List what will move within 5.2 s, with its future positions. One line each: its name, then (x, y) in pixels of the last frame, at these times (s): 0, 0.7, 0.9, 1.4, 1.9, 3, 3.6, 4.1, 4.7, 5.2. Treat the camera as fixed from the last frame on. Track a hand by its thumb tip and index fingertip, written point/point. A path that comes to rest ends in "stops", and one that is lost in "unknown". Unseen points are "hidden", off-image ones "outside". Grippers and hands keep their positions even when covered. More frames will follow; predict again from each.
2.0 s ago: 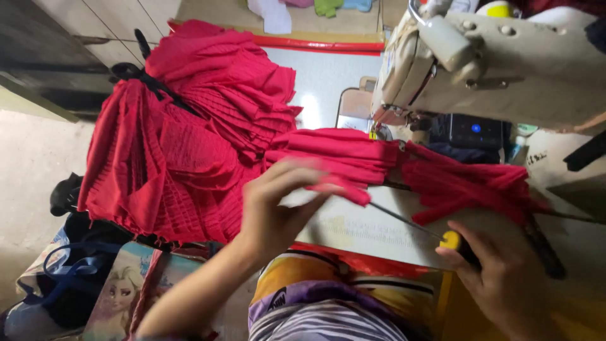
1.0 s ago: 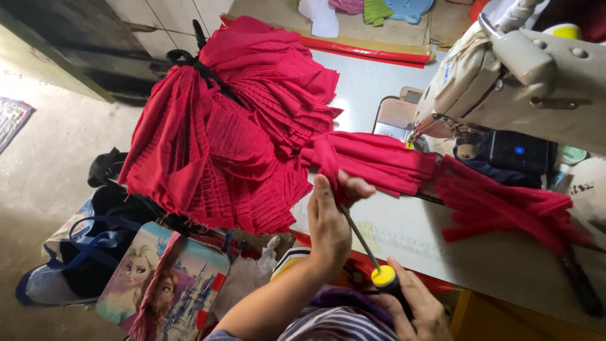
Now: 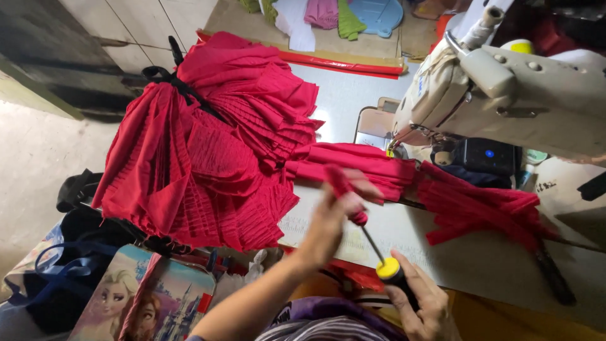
yellow and black screwdriver: (383, 260) (386, 256) (375, 286) (590, 301) outside (485, 261) (482, 267) (477, 249) (474, 248) (491, 257)
red fabric strip: (347, 197) (371, 227) (282, 173) (394, 287) (520, 295) hidden hidden hidden hidden hidden
red fabric strip: hidden hidden hidden hidden hidden (364, 179) (355, 229) (342, 225) (343, 225) (342, 231)
left hand: (358, 198)/(374, 197) (372, 229)/(386, 252) (277, 159)/(300, 172) (392, 303)/(375, 309) (387, 305)/(367, 301) (380, 175)/(356, 175) (354, 212)/(359, 207) (345, 209)/(346, 217) (347, 209)/(347, 219) (362, 229)/(366, 229)
right hand: (391, 288)/(394, 251) (394, 277)/(391, 244) (385, 315)/(370, 284) (486, 307)/(517, 298) (524, 318)/(536, 314) (477, 289)/(492, 262) (484, 290)/(496, 254) (483, 264)/(488, 235) (478, 261)/(486, 234) (496, 269)/(504, 245)

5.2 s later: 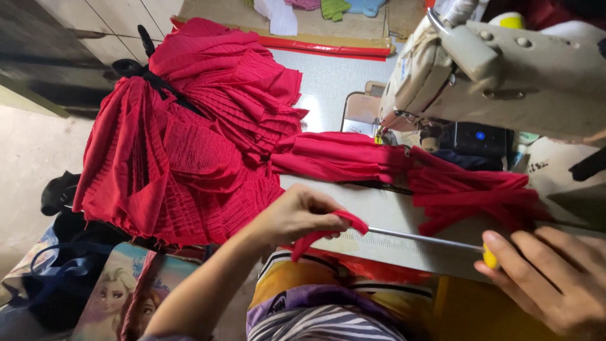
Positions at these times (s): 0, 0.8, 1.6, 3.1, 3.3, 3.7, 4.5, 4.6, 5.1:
yellow and black screwdriver: (478, 249) (482, 264) (424, 246) (373, 248) (369, 257) (400, 281) (581, 266) outside (496, 282)
red fabric strip: (327, 227) (383, 252) (365, 169) (361, 203) (350, 200) (273, 178) (459, 273) (477, 218) hidden
left hand: (347, 225)/(352, 224) (399, 250)/(400, 249) (343, 180)/(353, 176) (364, 208)/(380, 222) (356, 191)/(375, 186) (281, 193)/(302, 199) (386, 277)/(399, 271) (370, 217)/(405, 206) (346, 220)/(352, 207)
right hand: (484, 261)/(491, 236) (483, 277)/(491, 252) (424, 267)/(432, 243) (372, 275)/(384, 240) (370, 285)/(377, 248) (380, 307)/(384, 288) (494, 278)/(506, 274) (521, 239)/(558, 237) (483, 302)/(508, 267)

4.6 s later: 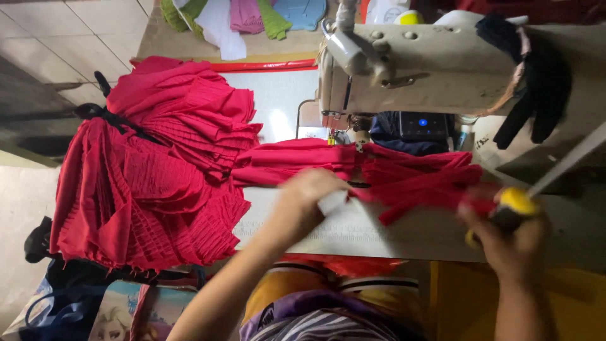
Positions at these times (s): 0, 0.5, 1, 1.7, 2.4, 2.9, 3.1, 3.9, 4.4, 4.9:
yellow and black screwdriver: (530, 194) (452, 258) (409, 244) (404, 237) (410, 240) (401, 240) (365, 259) (336, 261) (359, 281) (504, 255)
red fabric strip: hidden (295, 210) (292, 241) (291, 239) (298, 250) (297, 231) (335, 258) (281, 192) (241, 206) (347, 275)
left hand: (322, 214)/(349, 198) (291, 219)/(293, 206) (288, 230)/(289, 233) (291, 233)/(293, 234) (304, 239)/(308, 230) (297, 227)/(310, 221) (319, 244)/(328, 242) (285, 195)/(318, 203) (210, 191)/(238, 192) (344, 296)/(325, 304)
right hand: (463, 212)/(492, 205) (444, 279)/(459, 242) (417, 257)/(421, 231) (414, 251)/(412, 224) (418, 255)/(416, 226) (412, 259)/(410, 227) (381, 270)/(373, 241) (350, 266)/(335, 267) (350, 303)/(345, 288) (438, 280)/(462, 268)

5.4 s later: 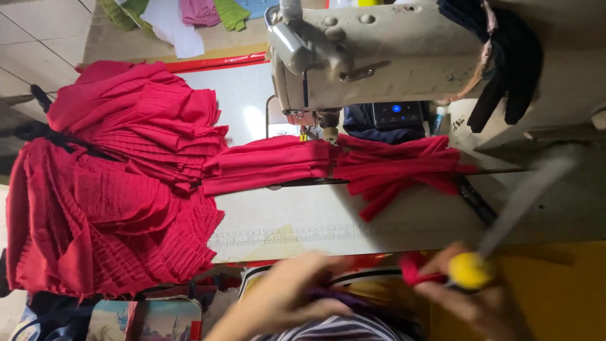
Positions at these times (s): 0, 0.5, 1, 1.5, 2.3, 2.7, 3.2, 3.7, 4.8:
yellow and black screwdriver: (478, 259) (472, 163) (431, 254) (385, 238) (383, 234) (389, 239) (396, 233) (406, 242) (412, 253)
red fabric strip: (415, 270) (405, 174) stops
red fabric strip: hidden (279, 172) (277, 259) (251, 254) (242, 255) (248, 256) (251, 261) (267, 264) (264, 282)
left hand: (344, 309)/(341, 284) (288, 175)/(285, 166) (279, 242)/(284, 238) (258, 236)/(263, 246) (250, 240)/(256, 251) (257, 243)/(262, 250) (275, 261)/(273, 261) (287, 252)/(288, 250) (291, 267)/(295, 264)
right hand: (423, 288)/(432, 278) (453, 171)/(485, 160) (426, 270)/(438, 235) (387, 243)/(392, 231) (385, 242)/(386, 224) (399, 250)/(393, 230) (412, 238)/(399, 223) (416, 242)/(412, 231) (426, 256)/(418, 239)

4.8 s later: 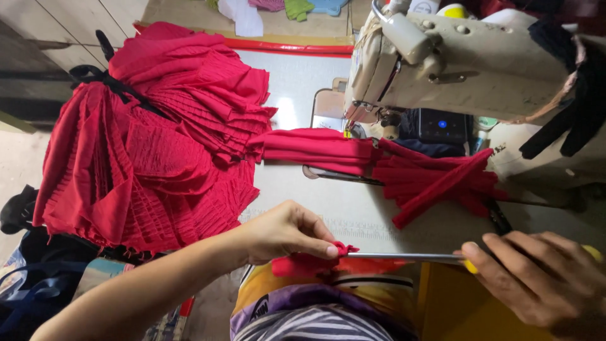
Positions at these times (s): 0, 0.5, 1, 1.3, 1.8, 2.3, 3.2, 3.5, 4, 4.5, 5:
yellow and black screwdriver: (458, 258) (442, 252) (414, 223) (407, 231) (403, 228) (371, 270) (360, 267) (359, 272) (360, 271) (356, 260) (343, 267)
red fabric strip: (311, 260) (298, 244) (292, 172) (292, 172) (292, 172) (283, 169) (294, 179) (292, 187) (330, 198) (332, 194) (309, 203)
left hand: (335, 251)/(336, 249) (320, 239)/(335, 234) (268, 154)/(273, 158) (285, 225)/(291, 238) (311, 189)/(311, 155) (294, 180)/(296, 172) (309, 194)/(292, 181) (308, 206)/(322, 184) (345, 211)/(358, 236) (332, 203)/(354, 222) (300, 183)/(320, 203)
right hand: (472, 262)/(468, 244) (454, 255)/(449, 242) (411, 235)/(422, 214) (406, 249)/(417, 223) (402, 242)/(409, 221) (384, 275)/(369, 270) (369, 271)/(353, 266) (368, 276)/(353, 270) (366, 271)/(345, 258) (365, 266)/(346, 253) (353, 268)/(335, 271)

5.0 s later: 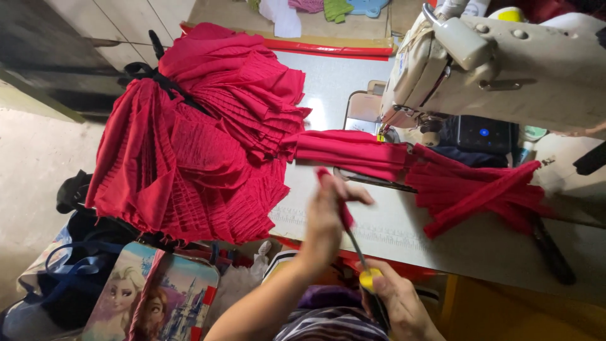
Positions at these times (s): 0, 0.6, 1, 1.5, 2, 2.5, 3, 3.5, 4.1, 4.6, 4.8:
yellow and black screwdriver: (366, 270) (379, 285) (435, 282) (557, 276) (554, 257) (495, 250) (472, 262) (451, 212) (477, 237) (479, 211) (479, 210)
red fabric strip: (339, 204) (308, 189) (386, 281) (437, 270) (457, 262) (472, 258) (485, 255) (491, 217) hidden hidden hidden
red fabric strip: hidden hidden hidden hidden hidden (357, 154) (354, 159) (311, 166) (341, 200) stops
left hand: (331, 183)/(349, 204) (309, 178)/(329, 180) (391, 255)/(390, 288) (375, 281)/(357, 296) (437, 269)/(443, 260) (369, 156)/(369, 154) (362, 149)/(366, 151) (332, 156)/(324, 122) (342, 186)/(350, 192) (345, 179)/(347, 180) (342, 172)/(344, 182)
right hand: (378, 272)/(358, 274) (390, 306)/(369, 287) (385, 292)/(408, 278) (477, 274)/(502, 269) (488, 265)/(516, 251) (487, 272)/(501, 246) (457, 277)/(473, 259) (447, 227)/(462, 216) (471, 258)/(495, 229) (477, 228)/(500, 190) (476, 227)/(498, 189)

